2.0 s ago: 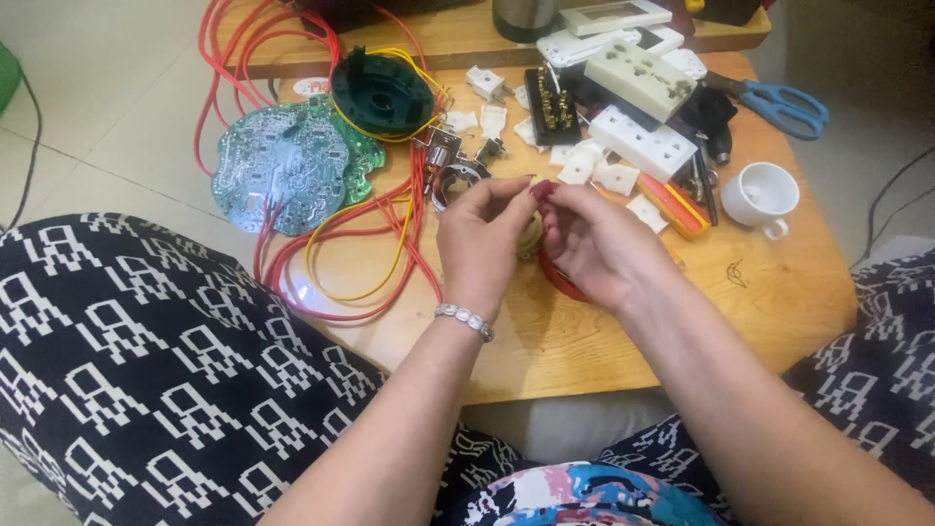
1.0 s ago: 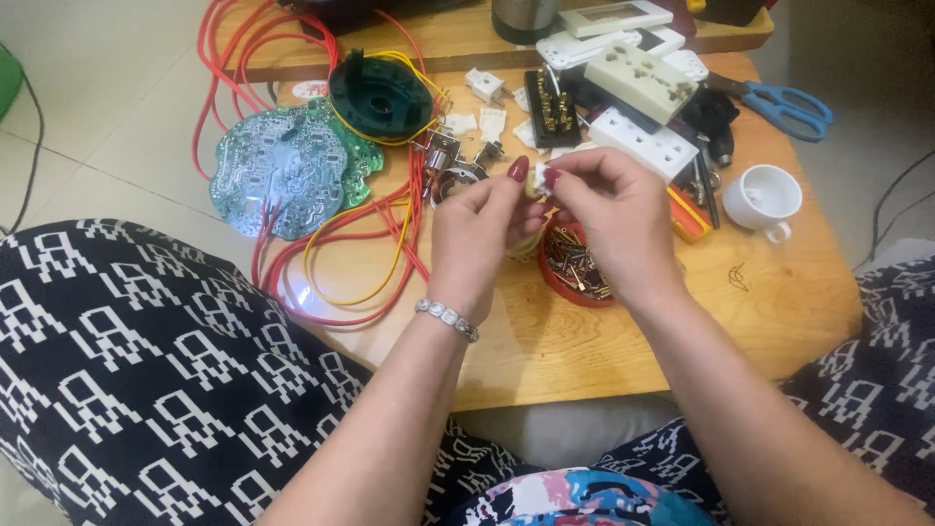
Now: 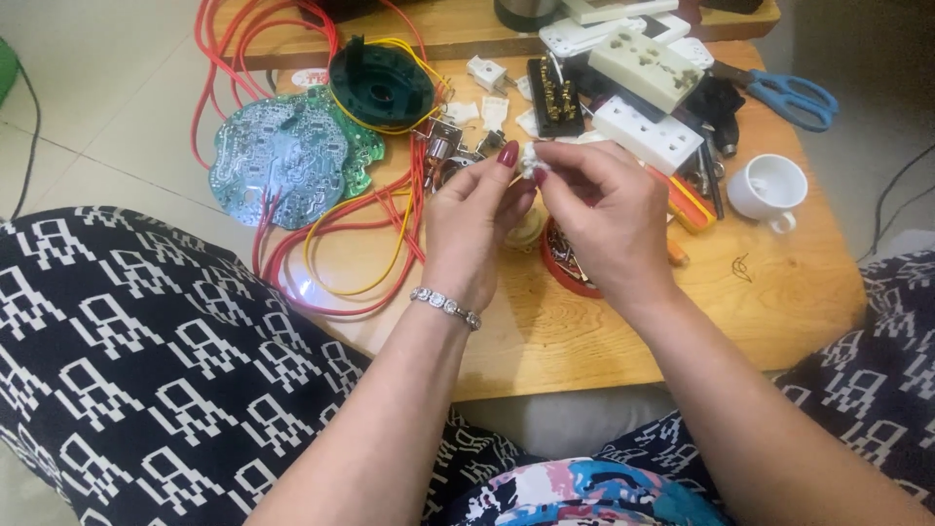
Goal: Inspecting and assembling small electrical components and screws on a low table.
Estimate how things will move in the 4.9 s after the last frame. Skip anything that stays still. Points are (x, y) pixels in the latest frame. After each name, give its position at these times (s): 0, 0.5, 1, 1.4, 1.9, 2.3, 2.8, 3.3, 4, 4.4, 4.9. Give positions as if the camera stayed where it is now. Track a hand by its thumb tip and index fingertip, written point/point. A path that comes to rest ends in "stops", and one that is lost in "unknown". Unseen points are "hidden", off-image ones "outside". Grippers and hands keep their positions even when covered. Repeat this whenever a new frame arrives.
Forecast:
small white cotton wad: (530, 158) (528, 164) (536, 174) (548, 185) (515, 180) (531, 191) (530, 184) (526, 168) (525, 169) (517, 163) (522, 170)
left hand: (513, 149)/(517, 160) (506, 154)/(513, 166) (530, 164)/(527, 169) (538, 178)/(536, 174) (507, 177)/(507, 180) (525, 174)/(523, 173) (519, 178)/(519, 179) (517, 174)/(520, 181) (512, 173)/(517, 182) (506, 176)/(510, 177) (505, 172)/(506, 164)
right hand: (547, 177)/(536, 150) (543, 175)/(535, 153) (552, 174)/(540, 165) (550, 178)/(554, 186) (531, 190)/(520, 178) (551, 186)/(543, 188) (545, 187)/(546, 178) (542, 185)/(533, 174) (533, 192)/(528, 170) (528, 179)/(523, 168) (529, 168)/(525, 175)

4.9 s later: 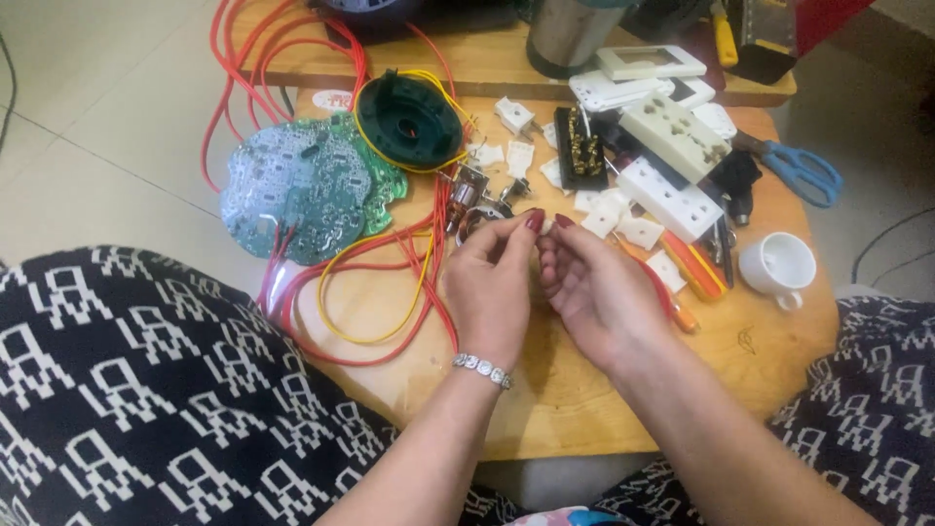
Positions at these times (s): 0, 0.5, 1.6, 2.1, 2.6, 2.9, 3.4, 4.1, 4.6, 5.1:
small white cotton wad: (548, 224) (550, 227) (550, 233) (555, 237) (559, 247) (553, 220) (562, 230) (553, 220) (557, 240) (566, 223)
small cream plastic gear: hidden hidden hidden hidden hidden (541, 219) (560, 221) (541, 221) (550, 221) (552, 222)
left hand: (534, 227)/(533, 218) (541, 220)/(538, 223) (540, 223)/(538, 234) (551, 233)/(545, 239) (560, 231)/(556, 235) (545, 222)/(546, 229) (558, 228)/(556, 230) (534, 205)/(541, 219) (546, 221)/(547, 220) (542, 212)/(545, 221)
right hand: (557, 224)/(550, 228) (551, 244)/(548, 229) (554, 238)/(547, 229) (561, 245)/(556, 240) (568, 245)/(569, 245) (564, 244)/(562, 221) (571, 231)/(563, 234) (570, 231)/(559, 214) (572, 235)/(561, 236) (576, 237)/(572, 221)

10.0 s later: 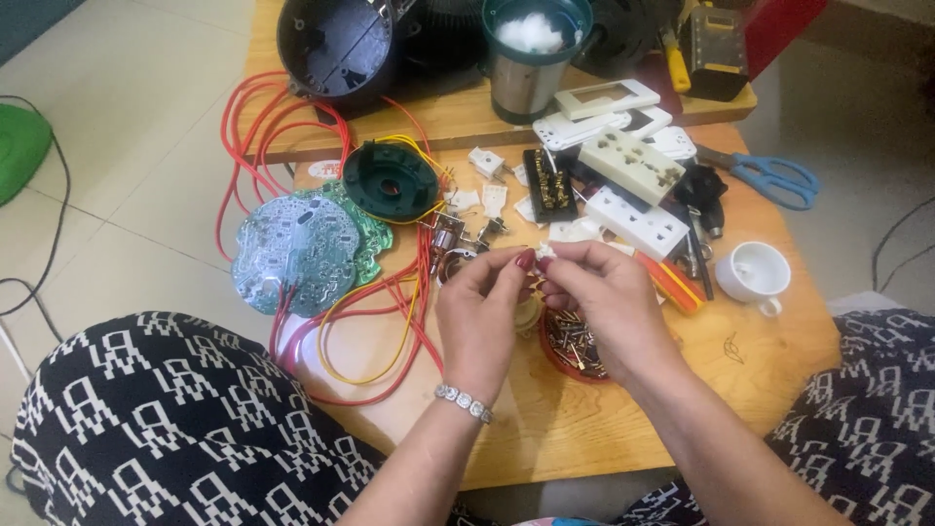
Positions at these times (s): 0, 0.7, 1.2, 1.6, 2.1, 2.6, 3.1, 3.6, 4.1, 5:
small white cotton wad: (545, 253) (549, 257) (542, 256) (548, 265) (561, 261) (550, 255) (541, 262) (579, 257) (575, 261) (556, 270)
small cream plastic gear: (533, 264) (533, 264) (536, 265) (539, 265) (543, 266) (540, 263) (533, 256) (476, 257) hidden hidden
left hand: (526, 262)/(529, 254) (527, 254)/(527, 269) (526, 257)/(529, 258) (530, 271)/(532, 272) (535, 254)/(538, 272) (533, 256)/(539, 262) (524, 246)/(529, 250) (476, 255)/(476, 247) (449, 314)/(460, 307) (514, 306)/(509, 274)
right hand: (545, 267)/(541, 253) (554, 268)/(549, 246) (554, 271)/(543, 252) (546, 273)/(547, 261) (552, 266)/(555, 256) (555, 269)/(549, 255) (551, 273)/(548, 263) (592, 266)/(591, 255) (584, 272)/(584, 260) (567, 284)/(561, 268)

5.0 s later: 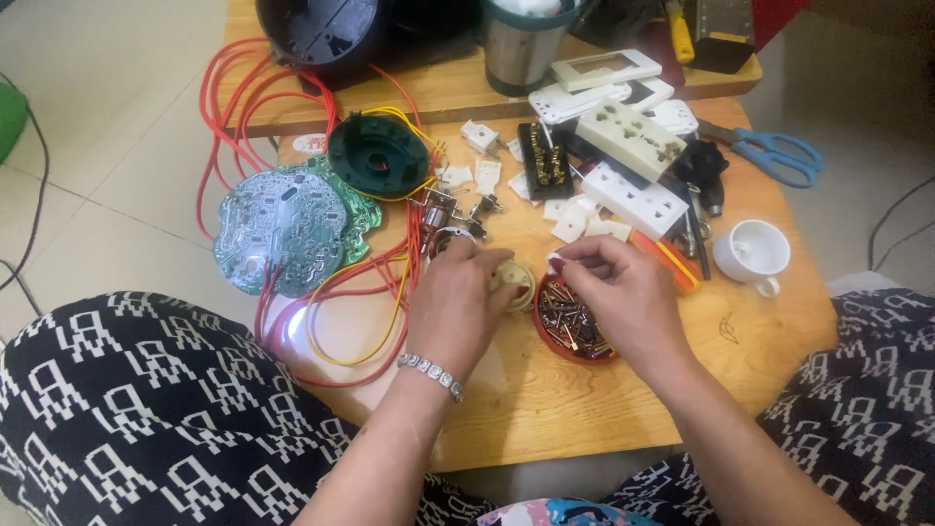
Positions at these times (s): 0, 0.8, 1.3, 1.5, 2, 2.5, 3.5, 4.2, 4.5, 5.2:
small white cotton wad: (554, 259) (539, 256) (533, 254) (533, 257) (537, 250) (535, 249) (532, 246) (535, 245) stops
small cream plastic gear: (510, 273) (525, 265) (526, 257) (526, 256) (530, 249) (527, 253) (526, 249) (529, 249) (531, 248) (529, 240)
left hand: (510, 295)/(506, 262) (517, 279)/(512, 238) (514, 271)/(517, 245) (514, 267)/(515, 245) (523, 262)/(521, 240) (517, 260)/(511, 238) (524, 259)/(517, 247) (523, 255)/(517, 252) (531, 258)/(527, 242) (527, 250)/(524, 241)
right hand: (565, 273)/(559, 257) (559, 260)/(541, 240) (554, 269)/(540, 248) (555, 266)/(539, 248) (548, 261)/(540, 247) (545, 260)/(535, 226) (548, 267)/(539, 248) (545, 262)/(541, 249) (547, 262)/(537, 247) (548, 259)/(533, 243)

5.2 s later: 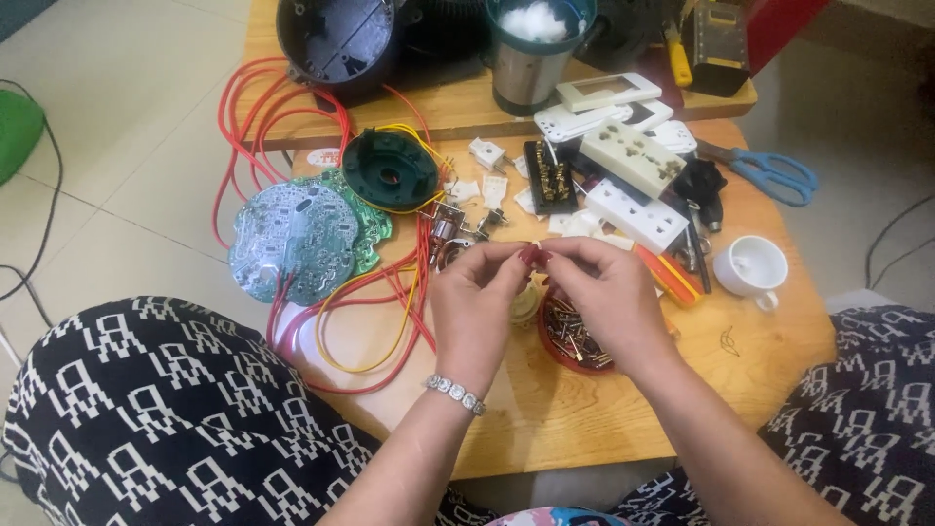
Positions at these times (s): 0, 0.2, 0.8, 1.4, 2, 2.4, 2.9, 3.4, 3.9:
left hand: (530, 258)/(527, 249) (525, 261)/(520, 255) (528, 253)/(525, 255) (533, 259)/(529, 253) (529, 258)/(525, 255) (523, 252)/(523, 247) (523, 252)/(521, 247) (515, 242)/(516, 240) (531, 249)/(530, 255)

